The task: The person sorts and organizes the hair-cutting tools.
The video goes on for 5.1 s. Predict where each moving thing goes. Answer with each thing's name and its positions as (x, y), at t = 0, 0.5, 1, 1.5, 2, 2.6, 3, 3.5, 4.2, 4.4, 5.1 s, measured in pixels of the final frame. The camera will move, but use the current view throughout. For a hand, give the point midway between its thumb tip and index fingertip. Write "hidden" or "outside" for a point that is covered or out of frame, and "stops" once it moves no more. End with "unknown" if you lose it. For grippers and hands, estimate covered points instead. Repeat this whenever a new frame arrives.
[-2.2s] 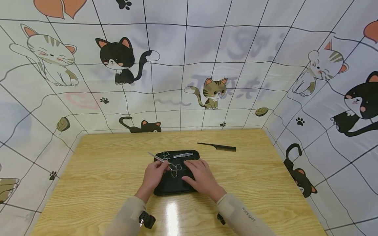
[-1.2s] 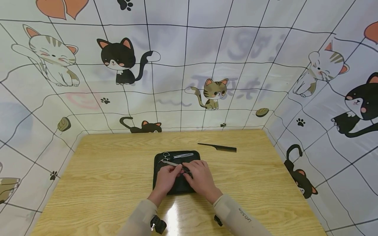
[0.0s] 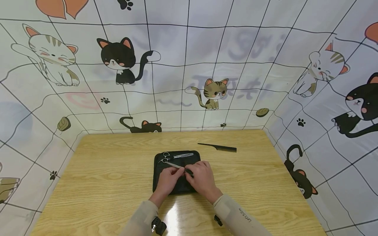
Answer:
silver straight-blade hair scissors: (181, 168) (185, 167) (193, 164) (199, 164) (202, 164) (204, 165) (202, 164) (203, 162) (201, 162) (199, 162) (195, 161)
left hand: (186, 170) (183, 170) (171, 169) (161, 172) (159, 179) (160, 183) stops
right hand: (188, 171) (190, 169) (198, 166) (204, 165) (207, 166) (209, 165) (207, 164) (207, 162) (203, 161) (203, 160) (200, 160)

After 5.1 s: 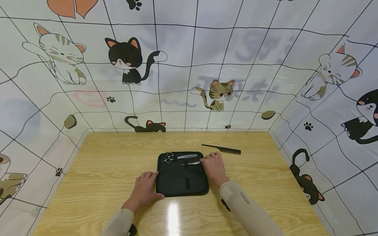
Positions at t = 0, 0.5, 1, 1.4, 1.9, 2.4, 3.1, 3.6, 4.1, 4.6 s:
silver straight-blade hair scissors: (199, 163) (195, 163) (192, 163) (191, 164) (189, 164) (186, 164) (185, 165) stops
right hand: (203, 162) (201, 161) (198, 162) (196, 162) (194, 163) (190, 163) (193, 164) (200, 164) (197, 165) (196, 165)

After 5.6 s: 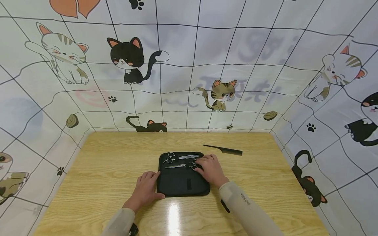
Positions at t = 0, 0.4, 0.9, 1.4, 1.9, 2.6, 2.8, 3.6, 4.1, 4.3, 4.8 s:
black tail comb: (223, 149) (223, 149) (223, 149) (223, 149) (223, 149) (222, 149) (222, 149) (223, 152) (223, 155) stops
right hand: (197, 166) (197, 166) (201, 162) (213, 155) (220, 153) (220, 153) (220, 152) (220, 153) stops

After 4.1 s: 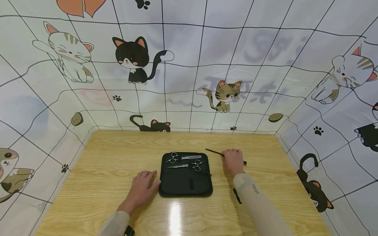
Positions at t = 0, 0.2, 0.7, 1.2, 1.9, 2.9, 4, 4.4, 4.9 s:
black tail comb: (226, 156) (226, 157) (227, 159) (226, 152) (212, 143) (195, 154) (185, 163) stops
left hand: (160, 176) (161, 176) (161, 177) (160, 176) (163, 173) (169, 170) (174, 170) (174, 172) (174, 174)
right hand: (224, 156) (224, 157) (225, 157) (225, 149) (212, 144) (196, 152) (186, 164) stops

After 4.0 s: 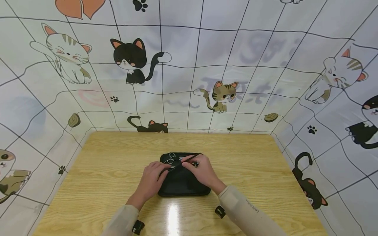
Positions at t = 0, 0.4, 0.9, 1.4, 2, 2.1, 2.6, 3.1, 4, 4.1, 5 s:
black tail comb: (182, 163) (182, 163) (182, 165) (180, 167) (171, 171) (169, 173) (164, 178) (163, 182) (165, 185) (166, 185) (171, 184)
left hand: (172, 170) (172, 171) (172, 174) (170, 174) (161, 174) (159, 174) (153, 177) (152, 181) (154, 184) (154, 183) (159, 182)
right hand: (184, 164) (184, 164) (185, 165) (187, 165) (200, 168) (202, 169) (203, 177) (204, 180) (204, 181) unknown

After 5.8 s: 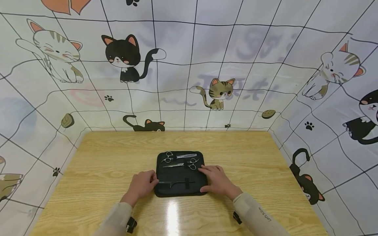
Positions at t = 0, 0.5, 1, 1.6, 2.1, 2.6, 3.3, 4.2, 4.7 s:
black tail comb: (170, 183) (170, 183) (171, 183) (174, 183) (175, 183) (175, 183) (177, 184) (180, 184) (180, 184)
left hand: (158, 182) (151, 185) (150, 186) (154, 185) (156, 185) (153, 185) (155, 185) (159, 185) (159, 185)

